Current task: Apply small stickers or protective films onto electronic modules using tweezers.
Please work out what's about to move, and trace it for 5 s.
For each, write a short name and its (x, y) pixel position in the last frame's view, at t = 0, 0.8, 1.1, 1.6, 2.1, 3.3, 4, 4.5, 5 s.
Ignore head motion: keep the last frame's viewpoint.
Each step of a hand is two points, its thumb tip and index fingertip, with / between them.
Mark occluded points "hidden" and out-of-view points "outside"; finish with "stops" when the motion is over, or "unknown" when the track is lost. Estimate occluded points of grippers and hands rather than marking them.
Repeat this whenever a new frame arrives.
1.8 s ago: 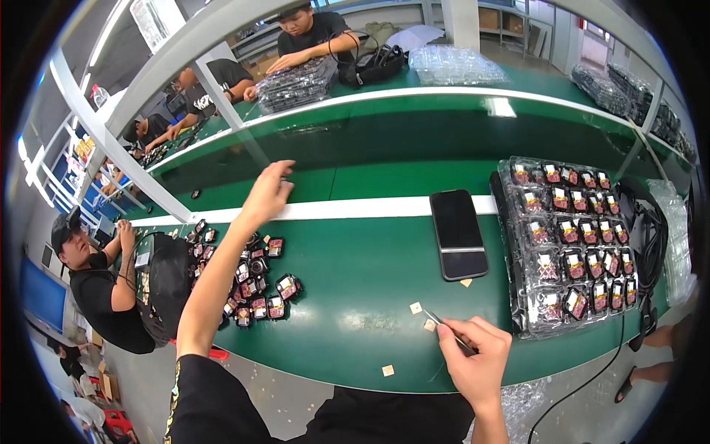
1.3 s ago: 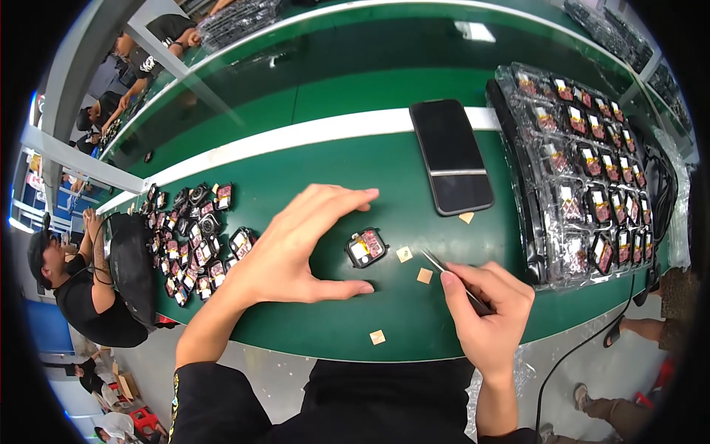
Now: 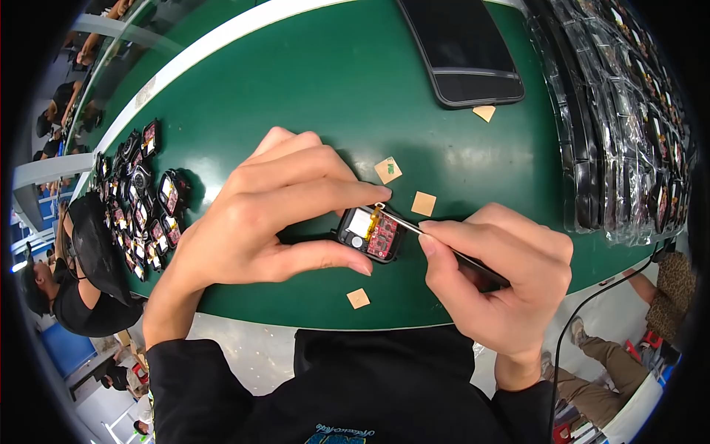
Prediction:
metal tweezers: (442, 245) (441, 245) (445, 247) (434, 241) (429, 238) (445, 255) stops
black watch module with red circuit board: (371, 233) (373, 228) (370, 229) (370, 229) (370, 228) (362, 241) (368, 249) (364, 247) (361, 248)
left hand: (355, 283)/(368, 194) (358, 285)/(359, 191) (357, 286)/(358, 190) (357, 286)/(359, 191) (357, 286)/(361, 193) (344, 297)/(361, 205) (348, 300)/(360, 218) (346, 301)/(355, 214) (344, 302)/(354, 213)
right hand: (436, 243)/(434, 229) (437, 236)/(430, 225) (440, 242)/(431, 228) (435, 243)/(431, 220) (433, 240)/(426, 222) (439, 249)/(430, 236) (440, 258)/(432, 239) (436, 255)/(429, 240) (437, 253)/(427, 238)

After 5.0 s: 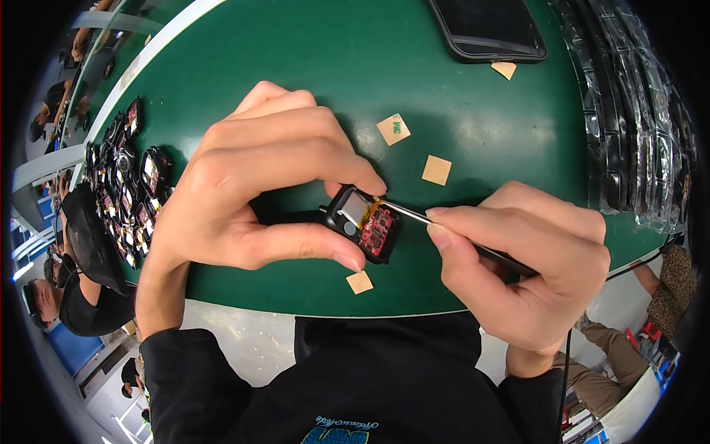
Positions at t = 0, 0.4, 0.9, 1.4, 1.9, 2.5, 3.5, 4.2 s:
metal tweezers: (457, 238) (471, 232) (444, 228) (419, 219) (411, 228) (416, 226) (477, 220) (437, 232)
black watch module with red circuit board: (363, 224) (367, 213) (366, 208) (358, 206) (348, 208) (350, 205) (337, 235) (361, 224)
left hand: (343, 287)/(354, 183) (352, 282)/(353, 169) (365, 275)/(349, 152) (377, 249)/(356, 143) (353, 273)/(362, 151) (353, 272)/(366, 148) (296, 272)/(339, 195) (336, 276)/(347, 181)
right hand: (451, 230)/(440, 212) (462, 229)/(456, 207) (446, 226)/(439, 206) (434, 232)/(433, 215) (433, 237)/(425, 221) (436, 233)/(429, 219) (464, 214)/(464, 191) (440, 227)/(428, 212)

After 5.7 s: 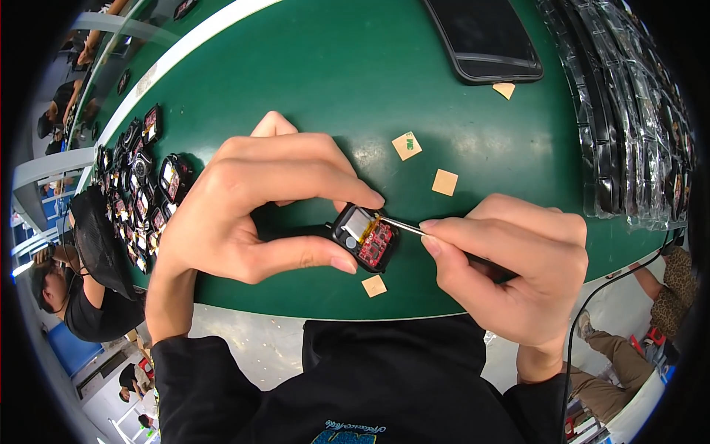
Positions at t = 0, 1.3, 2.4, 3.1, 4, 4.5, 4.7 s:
metal tweezers: (446, 244) (462, 214) (472, 204) (475, 199) (470, 211) (473, 213) (476, 206)
black watch module with red circuit board: (365, 236) (311, 142) hidden hidden hidden hidden hidden
black watch module with red circuit board: (184, 8) (184, 8) outside outside (163, 103) (163, 103) hidden
black watch module with red circuit board: (123, 81) (123, 81) (123, 81) (123, 81) (135, 119) (153, 124) hidden
black watch module with red circuit board: hidden (75, 127) (75, 127) (75, 127) (75, 127) (109, 100) (126, 66)
left hand: (341, 294)/(361, 202) (318, 189)/(318, 87) outside outside (136, 117)/(137, 101) (127, 102)/(123, 86) (195, 86)/(199, 42)
right hand: (443, 236)/(434, 225) (450, 213)/(454, 201) (452, 203)/(455, 187) (462, 193)/(464, 180) (458, 204)/(462, 185) (461, 207)/(462, 191) (466, 195)/(469, 180)

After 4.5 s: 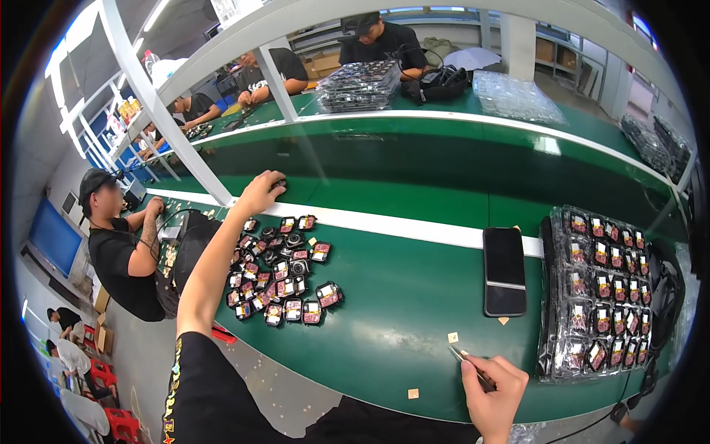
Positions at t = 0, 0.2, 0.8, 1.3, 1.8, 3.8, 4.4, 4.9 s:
metal tweezers: (472, 367) (474, 365) (477, 369) (464, 377) (460, 374) (452, 373) (450, 372) (443, 373)
black watch module with red circuit board: (278, 184) (368, 233) (437, 330) (442, 344) (441, 347) (431, 350) stops
left hand: (281, 192)/(283, 178) (360, 246)/(375, 224) (401, 362)/(429, 324) (406, 379)/(433, 344) (406, 384)/(428, 342) (402, 385)/(423, 348) stops
right hand: (467, 363)/(470, 357) (471, 360)/(475, 353) (473, 362)/(477, 353) (456, 374)/(460, 365) (459, 373)/(459, 364) (456, 376)/(456, 364) (454, 376)/(453, 366) (448, 381)/(453, 372)

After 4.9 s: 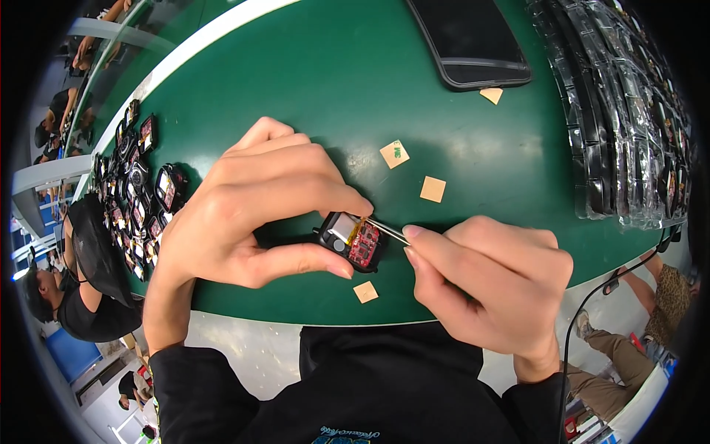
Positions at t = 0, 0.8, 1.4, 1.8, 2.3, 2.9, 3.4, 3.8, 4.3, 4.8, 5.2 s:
metal tweezers: (410, 243) (459, 225) (464, 214) (476, 218) (469, 215) (475, 216) (466, 232) (451, 229) (443, 221) (438, 225) (437, 230)
black watch module with red circuit board: (352, 241) (353, 228) outside hidden hidden hidden hidden hidden hidden hidden hidden
black watch module with red circuit board: hidden hidden hidden hidden (137, 114) (354, 165) (376, 212) (377, 216) (375, 211) (369, 220) (366, 224)
left hand: (338, 292)/(347, 209) (343, 255)/(356, 194) (557, 2)/outside outside (149, 120)/(144, 99) (353, 201)/(375, 119) (358, 255)/(380, 172) (361, 264)/(374, 178) (361, 262)/(367, 175) (346, 277)/(363, 182) (343, 283)/(363, 188)
right hand: (427, 252)/(429, 242) (452, 217)/(454, 199) (454, 206)/(452, 189) (459, 210)/(460, 191) (454, 209)/(453, 188) (458, 211)/(463, 189) (455, 234)/(458, 208) (442, 236)/(443, 212) (448, 234)/(451, 205) (446, 237)/(446, 214) (451, 236)/(437, 214)

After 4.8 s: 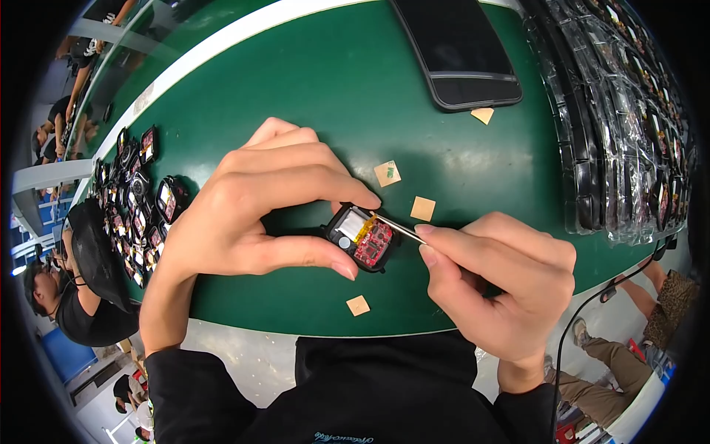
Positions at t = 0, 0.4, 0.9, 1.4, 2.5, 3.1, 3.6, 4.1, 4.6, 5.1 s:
metal tweezers: (427, 243) (427, 248) (422, 248) (416, 249) (456, 230) (462, 230) (467, 227) (465, 231) (446, 251) (441, 246)
black watch module with red circuit board: (108, 112) (108, 112) (108, 112) (108, 112) (108, 112) (123, 88) (345, 177) (350, 189) (373, 236) (370, 233)
left hand: (340, 291)/(356, 201) (336, 297)/(356, 207) (342, 296)/(358, 216) (342, 288)/(356, 214) (575, 45)/(594, 10) (137, 90)/(137, 75) (363, 226)/(390, 180) (342, 232)/(359, 157) (355, 284)/(370, 200) (352, 285)/(365, 198)
right hand: (436, 253)/(435, 233) (441, 252)/(426, 232) (437, 253)/(420, 235) (429, 262)/(426, 242) (439, 223)/(441, 199) (448, 227)/(450, 206) (455, 223)/(460, 199) (456, 228)/(455, 203) (438, 255)/(436, 231) (438, 255)/(435, 232)

